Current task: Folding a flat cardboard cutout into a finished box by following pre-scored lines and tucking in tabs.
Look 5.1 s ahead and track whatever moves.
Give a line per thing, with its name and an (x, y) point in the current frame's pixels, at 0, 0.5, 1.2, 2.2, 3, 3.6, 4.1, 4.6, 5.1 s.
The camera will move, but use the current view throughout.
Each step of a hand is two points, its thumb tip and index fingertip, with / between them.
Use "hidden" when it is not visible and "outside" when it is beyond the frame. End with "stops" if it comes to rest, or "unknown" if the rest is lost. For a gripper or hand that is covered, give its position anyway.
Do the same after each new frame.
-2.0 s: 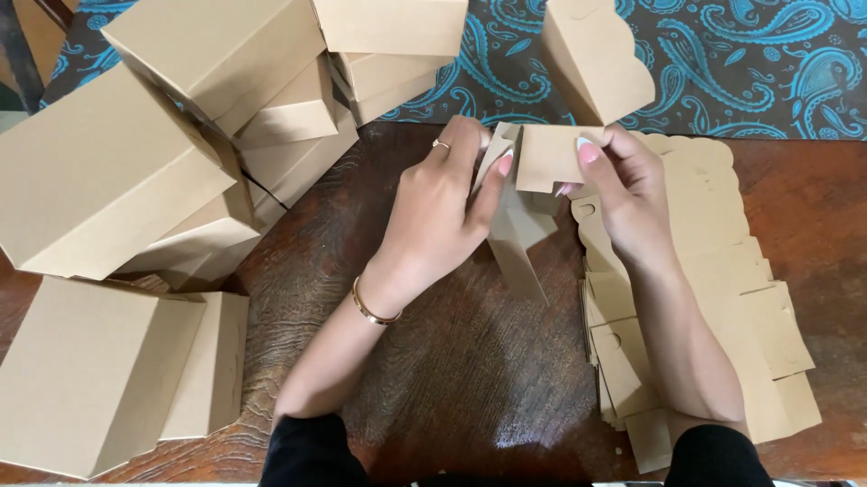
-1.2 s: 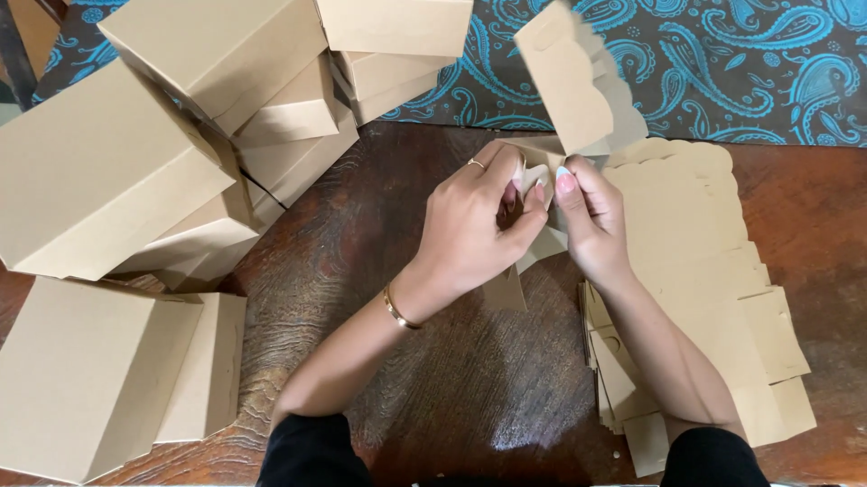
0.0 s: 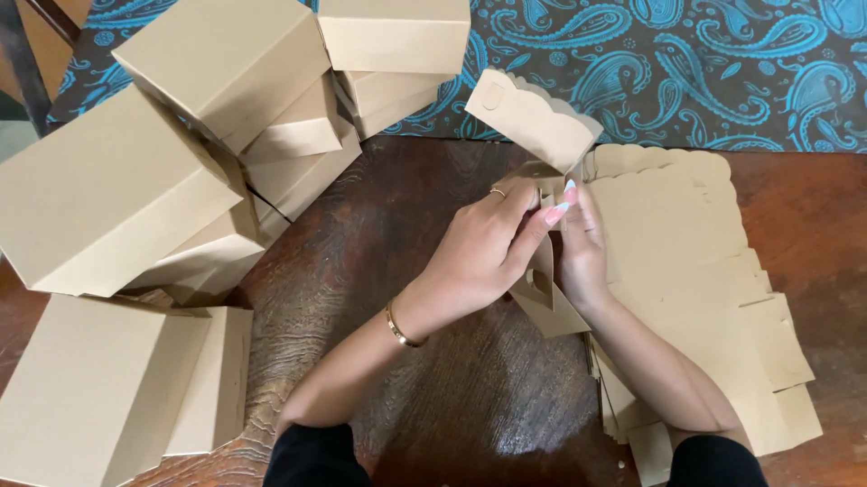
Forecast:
brown cardboard box with scalloped lid: (546, 196) (548, 195) (535, 208) (520, 218) (514, 215) (515, 169) (511, 169) (518, 163) (515, 163)
left hand: (554, 210)/(532, 218) (559, 213)/(537, 220) (551, 209)/(527, 215) (520, 189)/(513, 157) (522, 227)/(507, 188) (549, 222)/(515, 133) (506, 185)/(482, 159) (501, 174)/(483, 194) (500, 169)/(491, 191)
right hand: (567, 192)/(552, 165) (571, 195)/(549, 202) (556, 195)/(534, 193) (519, 211)/(507, 191) (521, 194)/(521, 224) (567, 178)/(520, 157) (483, 263)/(485, 220) (522, 190)/(520, 215) (525, 199)/(506, 187)

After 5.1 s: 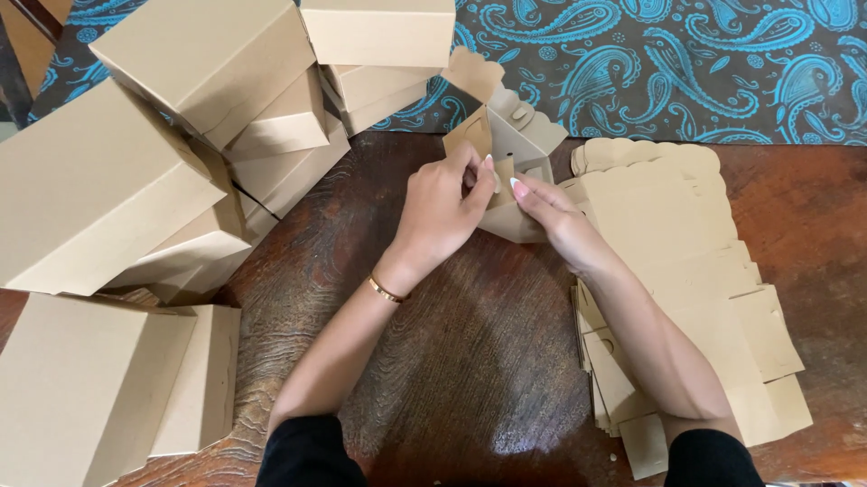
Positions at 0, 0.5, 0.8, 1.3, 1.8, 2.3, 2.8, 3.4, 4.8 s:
brown cardboard box with scalloped lid: (504, 156) (506, 156) (506, 151) (498, 150) (498, 155) (537, 181) (536, 184) (538, 184) (490, 170)
left hand: (488, 161)/(480, 184) (492, 165)/(484, 188) (496, 175)/(477, 191) (499, 173)/(480, 194) (529, 209)/(492, 197) (514, 215)/(493, 190) (499, 213)/(499, 174) (501, 196)/(520, 167) (526, 222)/(494, 207)
right hand: (515, 191)/(497, 180) (510, 188)/(489, 170) (504, 192)/(485, 172) (507, 190)/(493, 165) (519, 202)/(500, 179) (521, 209)/(510, 190) (502, 210)/(497, 193) (505, 199)/(498, 179) (532, 208)/(555, 203)

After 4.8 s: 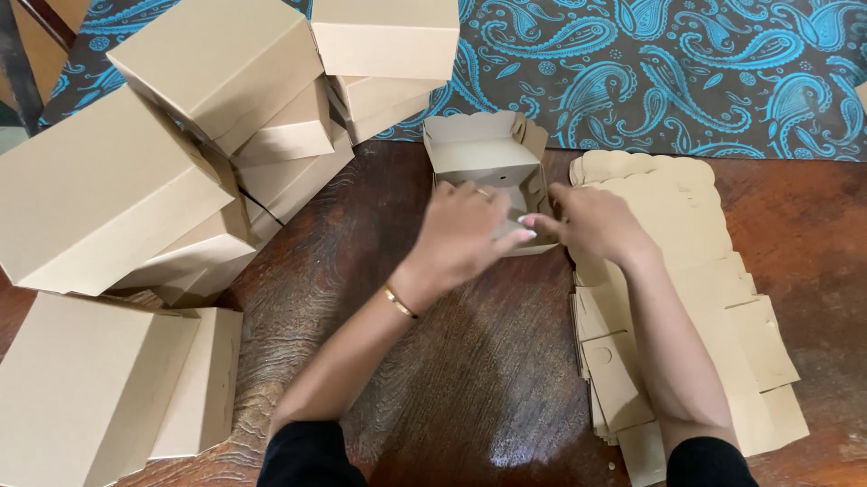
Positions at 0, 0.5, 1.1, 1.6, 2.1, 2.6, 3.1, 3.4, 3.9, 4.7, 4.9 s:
brown cardboard box with scalloped lid: (490, 179) (464, 192) (471, 189) (471, 182) (474, 166) (460, 164) (464, 147) (467, 146) (462, 147) (477, 147) (505, 164)
left hand: (525, 230)/(495, 215) (538, 254)/(526, 253) (547, 270)/(520, 263) (531, 269)/(515, 267) (518, 246)/(508, 246) (507, 209)/(497, 219) (523, 189)/(525, 204) (523, 192)/(524, 200) (522, 194)/(520, 178) (515, 176)/(513, 166) (432, 126)/(404, 100)
right hand: (532, 217)/(554, 212) (523, 214)/(531, 217) (527, 213)/(531, 220) (527, 206)/(519, 203) (525, 198)/(521, 198) (520, 211)/(523, 216) (543, 190)/(548, 198) (543, 191)/(550, 200) (539, 193)/(541, 205) (547, 218)/(547, 165) (591, 214)/(579, 164)

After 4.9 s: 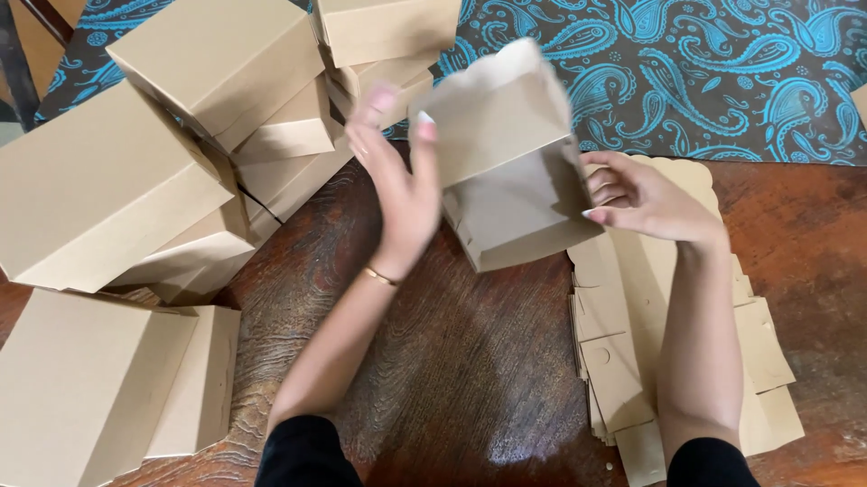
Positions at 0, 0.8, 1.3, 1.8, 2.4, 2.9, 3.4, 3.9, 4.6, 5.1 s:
brown cardboard box with scalloped lid: (504, 165) (536, 141) (517, 144) (516, 142) (565, 173) (557, 188) (548, 175) (544, 164) (536, 206) (656, 72)
left hand: (432, 126)/(405, 99) (468, 158)/(457, 77) (443, 130)/(409, 65) (430, 120)/(393, 67) (519, 196)/(511, 115) (585, 255)/(557, 161) (558, 223)/(528, 150) (561, 255)/(528, 156) (516, 246)/(519, 150) (551, 244)/(534, 175)
right hand: (590, 215)/(578, 165) (614, 150)/(585, 139) (565, 206)/(582, 111) (569, 207)/(573, 124) (633, 124)/(632, 132) (615, 135)/(609, 137) (605, 144)/(607, 117) (603, 204)/(645, 90) (596, 253)/(582, 175) (671, 157)/(757, 87)

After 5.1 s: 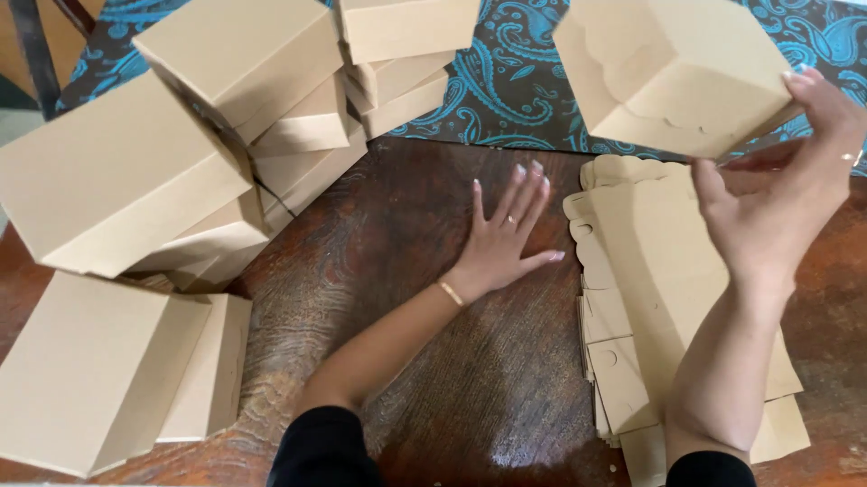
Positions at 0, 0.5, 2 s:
brown cardboard box with scalloped lid: (671, 74) (132, 360) (70, 374)
left hand: (559, 244)/(544, 175) (543, 254)/(527, 180) (542, 247)/(536, 203)
right hand: (684, 159)/(773, 90) (281, 335)/(253, 323) (574, 173)/(589, 151)

